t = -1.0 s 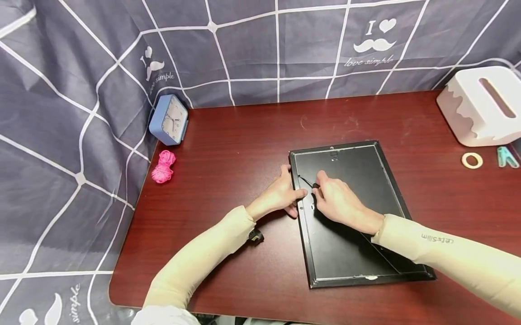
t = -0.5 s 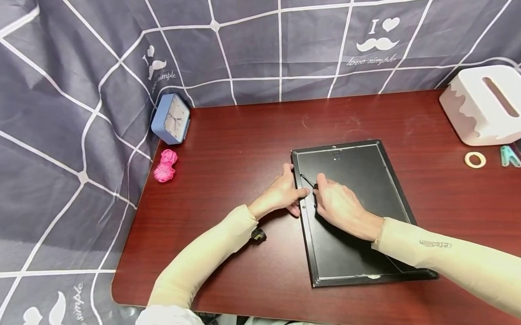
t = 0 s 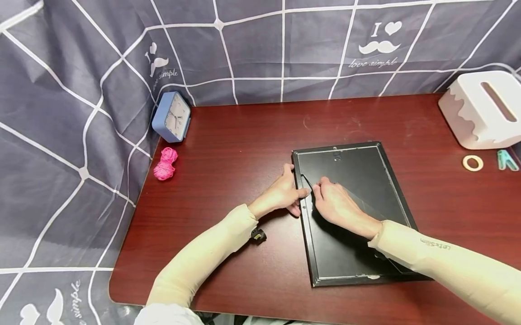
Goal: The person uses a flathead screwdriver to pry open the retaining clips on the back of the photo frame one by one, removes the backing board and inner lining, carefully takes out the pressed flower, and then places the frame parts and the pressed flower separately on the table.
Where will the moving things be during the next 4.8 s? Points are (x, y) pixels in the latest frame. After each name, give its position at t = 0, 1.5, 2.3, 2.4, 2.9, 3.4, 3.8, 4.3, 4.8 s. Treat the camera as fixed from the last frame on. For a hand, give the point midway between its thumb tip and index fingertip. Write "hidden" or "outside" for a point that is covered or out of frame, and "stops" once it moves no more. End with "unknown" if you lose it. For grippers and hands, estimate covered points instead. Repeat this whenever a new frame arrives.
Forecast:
black photo frame: (357, 211) (360, 211) (352, 217) (353, 218) (356, 209) (364, 199) stops
black backing board with stand: (358, 211) (360, 211) (352, 217) (353, 218) (357, 209) (364, 199) (365, 197) stops
yellow-handled flathead screwdriver: (315, 190) (342, 191) (353, 190) (352, 189) (338, 188) (317, 194) (314, 196) stops
left hand: (305, 179) (304, 154) (297, 167) (293, 172) (285, 198) (295, 214) (297, 206) (295, 191) (295, 190)
right hand: (319, 189) (344, 196) (352, 193) (351, 192) (335, 191) (317, 196) (314, 195) stops

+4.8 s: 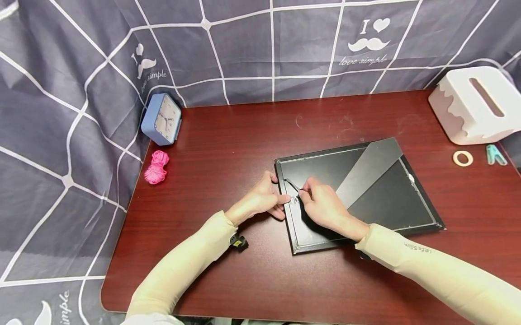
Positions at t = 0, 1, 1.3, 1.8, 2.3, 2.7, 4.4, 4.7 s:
black photo frame: (354, 196) (354, 196) (354, 196) (354, 196) (360, 194) (360, 196) (334, 199) (325, 199)
black backing board with stand: (354, 196) (354, 196) (354, 196) (354, 196) (361, 194) (362, 196) (338, 199) (328, 199)
yellow-handled flathead screwdriver: (303, 194) (297, 195) (295, 196) (295, 197) (338, 196) (401, 195) (490, 225) (494, 225)
left hand: (287, 190) (287, 191) (286, 191) (287, 191) (284, 164) (296, 157) (268, 188) (261, 198)
right hand: (305, 193) (301, 199) (299, 201) (301, 201) (335, 194) (401, 191) (490, 215) unknown

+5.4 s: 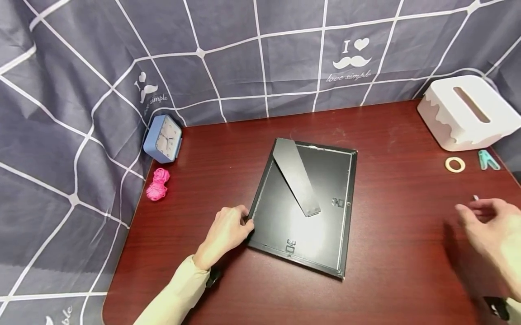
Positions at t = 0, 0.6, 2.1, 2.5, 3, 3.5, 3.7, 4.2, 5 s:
black photo frame: (305, 207) (295, 194) stops
black backing board with stand: (305, 206) (295, 193) (296, 194) (297, 194) (297, 194) (297, 194) (297, 190) (298, 190) (316, 188)
left hand: (251, 220) (251, 232) (254, 235) stops

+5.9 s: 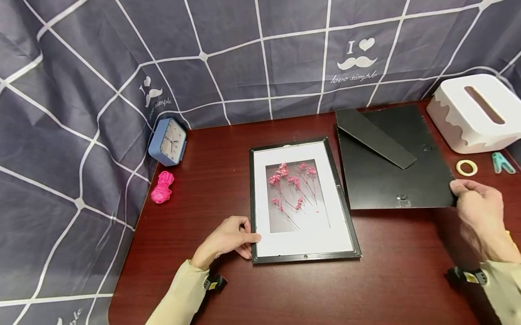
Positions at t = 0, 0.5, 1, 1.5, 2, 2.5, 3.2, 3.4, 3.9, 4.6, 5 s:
black backing board with stand: (392, 158) (397, 154) (402, 151) stops
left hand: (257, 240) (257, 240) (257, 240) (257, 239) (256, 231) (256, 211) stops

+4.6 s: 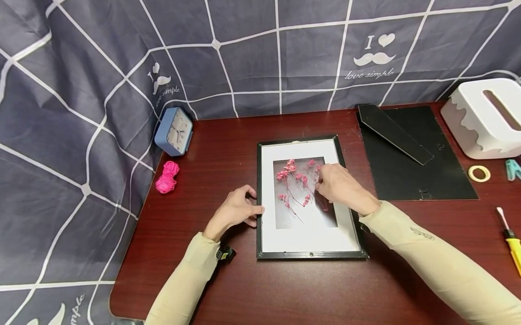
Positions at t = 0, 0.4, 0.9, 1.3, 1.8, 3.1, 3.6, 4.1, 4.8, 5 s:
large branched pink flower sprig: (314, 180) (318, 180) (322, 185) (325, 187) (340, 198) hidden hidden (473, 227) stops
right hand: (324, 189) (328, 189) (333, 196) (333, 200) (348, 208) unknown

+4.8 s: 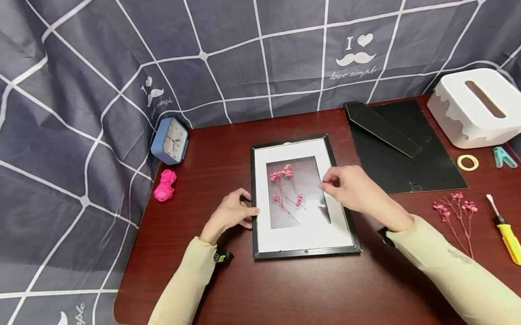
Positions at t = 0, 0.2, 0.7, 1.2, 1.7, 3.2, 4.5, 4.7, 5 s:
slender pink flower sprig: (290, 175) (290, 175) (290, 176) (289, 176) (290, 173) (307, 157) (402, 201) (412, 208) (421, 210)
tiny pink flower sprig: (300, 200) (300, 200) (300, 200) (300, 200) (302, 199) (313, 193) stops
right hand: (325, 187) (309, 188) (300, 194) (301, 193) (302, 187) (315, 174) (414, 225) (426, 231) (436, 234)

